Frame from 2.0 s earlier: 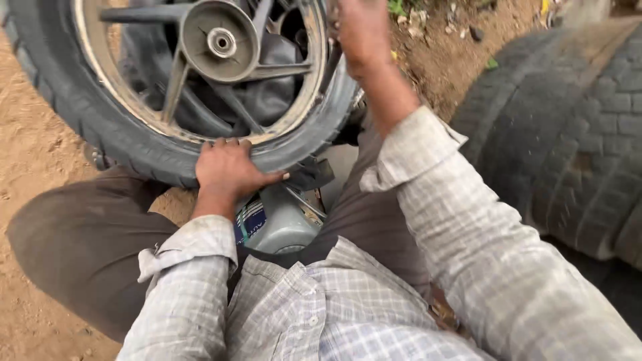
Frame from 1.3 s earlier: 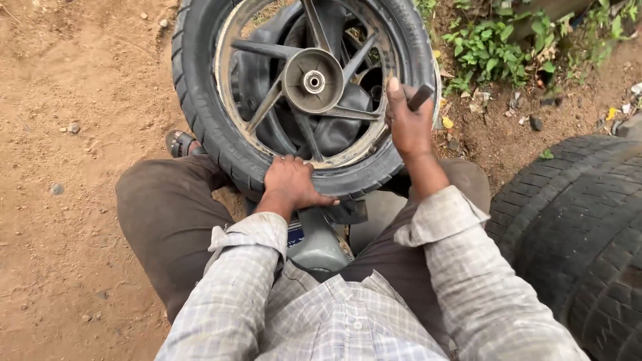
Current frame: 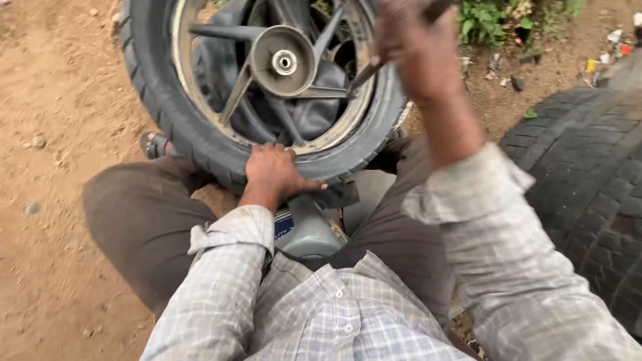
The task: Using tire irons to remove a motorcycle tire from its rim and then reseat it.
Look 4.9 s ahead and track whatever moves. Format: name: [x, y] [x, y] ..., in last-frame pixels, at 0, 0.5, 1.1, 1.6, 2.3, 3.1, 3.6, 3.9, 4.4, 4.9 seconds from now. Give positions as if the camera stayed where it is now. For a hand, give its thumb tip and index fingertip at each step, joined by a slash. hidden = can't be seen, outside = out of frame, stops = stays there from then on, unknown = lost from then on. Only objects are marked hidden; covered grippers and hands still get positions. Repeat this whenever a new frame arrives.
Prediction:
motorcycle wheel with black tire: [278, 63] [290, 73] [293, 77] [290, 72] [287, 65] [281, 68] [286, 69] [283, 70] [283, 62] [284, 59]
steel tire iron: [401, 42] [382, 90] [387, 91] [383, 92] [376, 74] [434, 33] [407, 44] [373, 93] [391, 72] [373, 110]
left hand: [323, 190]/[285, 157] [329, 197]/[292, 160] [330, 201]/[292, 166] [330, 200]/[294, 163] [327, 198]/[291, 164] [327, 199]/[290, 164] [328, 197]/[290, 166] [329, 199]/[291, 165] [331, 190]/[293, 158] [328, 182]/[293, 150]
right hand: outside/[387, 31] [364, 58]/[366, 81] [371, 58]/[374, 84] [370, 65]/[390, 44] [357, 44]/[357, 67] outside/[422, 30] outside/[400, 44] [359, 69]/[361, 92] [382, 40]/[374, 68] [357, 71]/[357, 105]

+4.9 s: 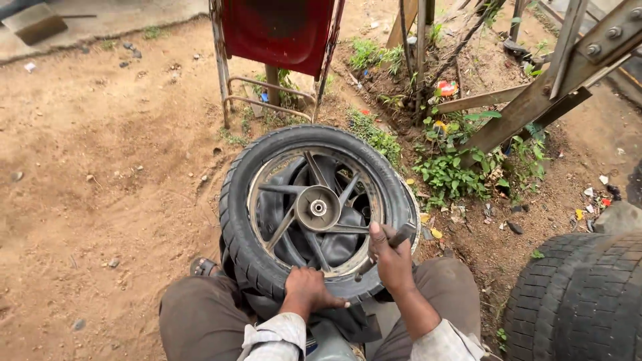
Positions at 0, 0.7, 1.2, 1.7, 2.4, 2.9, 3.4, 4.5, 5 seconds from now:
motorcycle wheel with black tire: [316, 209] [320, 216] [323, 200] [327, 197] [327, 197] [325, 202] [325, 198] [323, 206] [322, 205]
steel tire iron: [386, 251] [391, 254] [379, 229] [328, 204] [293, 208] [253, 211] [208, 215] [310, 190] [308, 188]
left hand: [347, 310]/[315, 279] [263, 205]/[237, 199] [267, 226]/[220, 224] [263, 224]/[224, 229] [269, 229]/[224, 231] [266, 235]/[231, 237] [270, 233]/[224, 239] stops
right hand: [375, 224]/[374, 246] [381, 232]/[379, 245] [353, 239]/[358, 253] [339, 235]/[341, 240] [312, 223]/[315, 215] [231, 190]/[236, 186] [153, 240]/[158, 219] [341, 207]/[336, 201] [337, 210]/[335, 203]

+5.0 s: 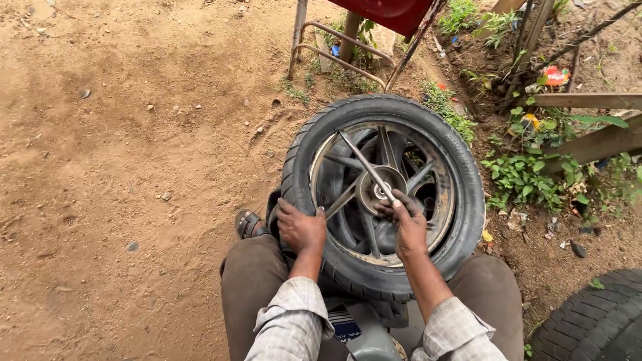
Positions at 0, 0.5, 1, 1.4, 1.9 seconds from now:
steel tire iron: [369, 170] [368, 172] [355, 88] [362, 76] [365, 187]
right hand: [397, 201]/[394, 192] [385, 203]/[383, 193] [352, 59]/[371, 50] [373, 36]/[387, 32] [394, 215]/[392, 217]

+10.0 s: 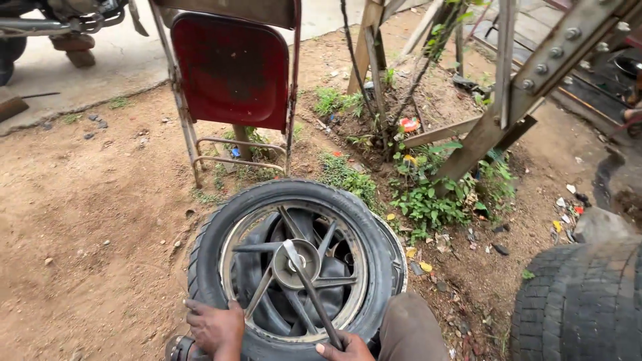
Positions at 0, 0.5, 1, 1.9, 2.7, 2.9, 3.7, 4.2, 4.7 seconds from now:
motorcycle wheel with black tire: [294, 269] [295, 272] [297, 275] [297, 273] [268, 263] [292, 272] [297, 265] [302, 269] [305, 270]
steel tire iron: [313, 296] [341, 306] [334, 287] [327, 284] [324, 259] [323, 252] [310, 244] [296, 278] [286, 283]
left hand: [234, 301]/[182, 301] [236, 314]/[181, 318] [231, 314]/[184, 323] [229, 312]/[185, 323] [222, 309]/[180, 322] [221, 310]/[176, 330] [217, 312]/[177, 334] [219, 314]/[185, 334] [221, 318]/[184, 336]
right hand: [320, 349]/[325, 348] [333, 334]/[342, 344] [319, 290]/[322, 305] [319, 276]/[318, 283] unknown

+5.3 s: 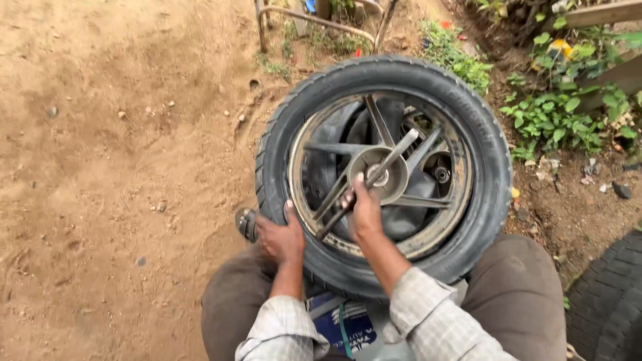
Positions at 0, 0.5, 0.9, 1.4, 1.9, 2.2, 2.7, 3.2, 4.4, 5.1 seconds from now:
motorcycle wheel with black tire: [381, 175] [383, 167] [382, 170] [381, 166] [392, 163] [405, 150] [433, 206] [457, 170] [360, 152] [363, 161]
steel tire iron: [367, 183] [360, 177] [403, 179] [385, 237] [392, 218] [402, 174] [412, 32] [586, 51] outside outside
left hand: [289, 197]/[253, 210] [291, 195]/[253, 205] [296, 191]/[266, 203] [269, 192]/[283, 191] [276, 180]/[290, 175] [295, 157]/[320, 159] [411, 196]/[331, 145] [429, 116]/[414, 121] [302, 224]/[268, 205] [281, 95]/[222, 67]
right hand: [364, 165]/[359, 180] [346, 169]/[343, 184] [390, 182]/[385, 196] [374, 243]/[386, 234] [370, 223]/[389, 218] [399, 187]/[424, 189] [495, 120]/[480, 105] [567, 90]/[562, 99] outside outside

